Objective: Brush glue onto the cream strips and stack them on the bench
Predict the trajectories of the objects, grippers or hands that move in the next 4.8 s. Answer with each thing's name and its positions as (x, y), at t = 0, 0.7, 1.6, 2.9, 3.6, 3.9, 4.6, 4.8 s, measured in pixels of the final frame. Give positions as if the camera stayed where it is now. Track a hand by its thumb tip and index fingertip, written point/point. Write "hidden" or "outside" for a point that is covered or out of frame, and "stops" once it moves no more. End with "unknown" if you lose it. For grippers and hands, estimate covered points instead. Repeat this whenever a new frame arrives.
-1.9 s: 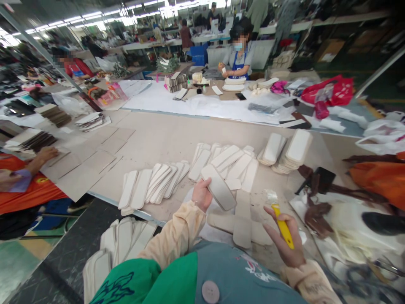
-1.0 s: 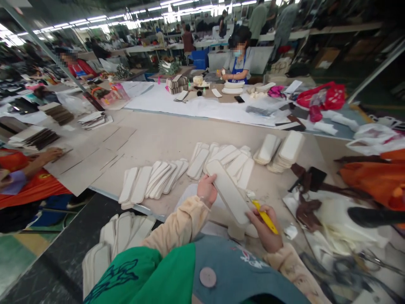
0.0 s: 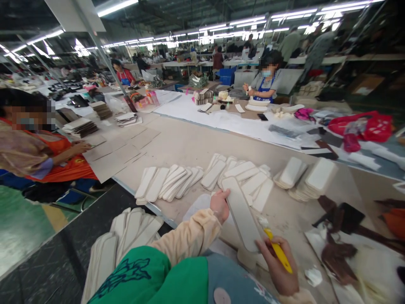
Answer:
yellow-handled glue brush: (277, 248) (262, 237) (272, 248) outside (300, 299) (285, 273) (257, 246) (245, 238)
cream strip with beige backing: (242, 214) (232, 208) (212, 177) (214, 173) stops
beige rounded backing piece: (247, 258) (247, 258) (247, 258) hidden (243, 241) (240, 241) (242, 244) (244, 245)
left hand: (232, 189)/(231, 189) (227, 190)/(228, 189) (215, 173)/(216, 168) unknown
right hand: (259, 242)/(270, 241) (247, 230)/(256, 231) (261, 238)/(267, 243) outside (289, 289)/(292, 290) (275, 268)/(278, 267) (255, 245)/(252, 241) (242, 236)/(239, 235)

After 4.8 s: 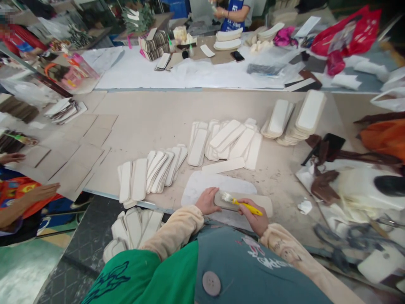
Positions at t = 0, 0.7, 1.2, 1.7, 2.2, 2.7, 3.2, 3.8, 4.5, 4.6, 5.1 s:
yellow-handled glue brush: (244, 205) (259, 205) (276, 215) (239, 208) (282, 216) (275, 215) (262, 215) (279, 219) (273, 212) (284, 217) (293, 225)
left hand: (221, 212)/(220, 189) (221, 208)/(221, 192) (221, 209)/(221, 192) (221, 210)/(221, 192) (221, 208)/(221, 192) (221, 208)/(221, 192) (221, 208)/(220, 192) (221, 209)/(220, 192) (221, 210)/(221, 192) (221, 211)/(220, 192) (212, 180)/(212, 173)
right hand: (242, 205)/(238, 203) (254, 204)/(251, 203) (271, 212)/(269, 210) (236, 207)/(233, 206) (277, 213)/(274, 211) (271, 216)/(268, 210) (260, 215)/(256, 212) (272, 216)/(269, 214) (268, 209)/(266, 207) (278, 213)/(276, 210) (284, 219)/(284, 216)

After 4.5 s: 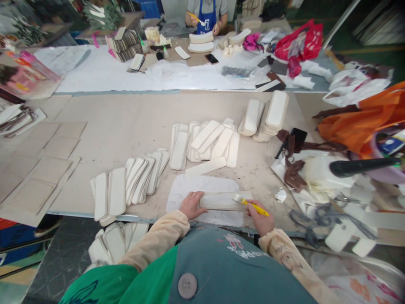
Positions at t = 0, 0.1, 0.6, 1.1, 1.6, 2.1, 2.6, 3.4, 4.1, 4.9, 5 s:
yellow-handled glue brush: (252, 205) (262, 208) (269, 215) (280, 213) (269, 209) (269, 213) (260, 206) (257, 205) (256, 203) (257, 203) (260, 202)
plain cream strip: (206, 167) (206, 167) (206, 167) (208, 164) (231, 208) (236, 216) (228, 201) stops
left hand: (207, 211)/(205, 193) (206, 212)/(204, 193) (195, 182)/(195, 175) (196, 173)/(196, 172) (215, 215)/(216, 215) (214, 224)/(217, 221) (202, 201)/(198, 193) (201, 199)/(199, 196) stops
right hand: (248, 204)/(247, 201) (257, 205)/(256, 203) (261, 211)/(262, 207) (273, 210)/(273, 204) (255, 214)/(266, 209) (255, 213)/(264, 210) (251, 205)/(256, 205) (250, 202)/(253, 205) (251, 202)/(252, 203) stops

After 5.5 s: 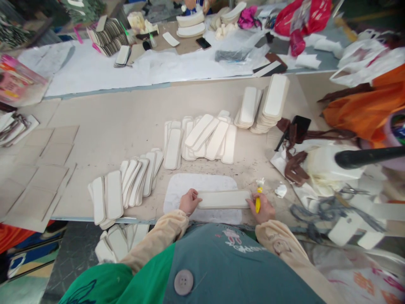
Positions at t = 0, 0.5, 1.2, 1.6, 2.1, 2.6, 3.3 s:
yellow-handled glue brush: (258, 199) (258, 200) (231, 203) (262, 204) (248, 203) (274, 208) (296, 224)
beige rounded backing piece: (224, 204) (224, 204) (224, 204) (229, 209) (238, 233) (288, 277) (294, 271)
plain cream strip: (224, 199) (225, 199) (222, 199) (227, 201) (226, 204) (253, 218) (250, 215)
left hand: (200, 200)/(198, 196) (200, 200)/(198, 196) (200, 199)/(198, 195) (200, 200)/(198, 196) (223, 199)/(218, 196) (246, 199)/(239, 188) (224, 190)/(221, 180)
right hand: (251, 199)/(254, 197) (251, 200)/(253, 199) (226, 211)/(226, 205) (253, 206)/(255, 203) (235, 208)/(241, 202) (254, 208)/(262, 202) (280, 231)/(284, 218)

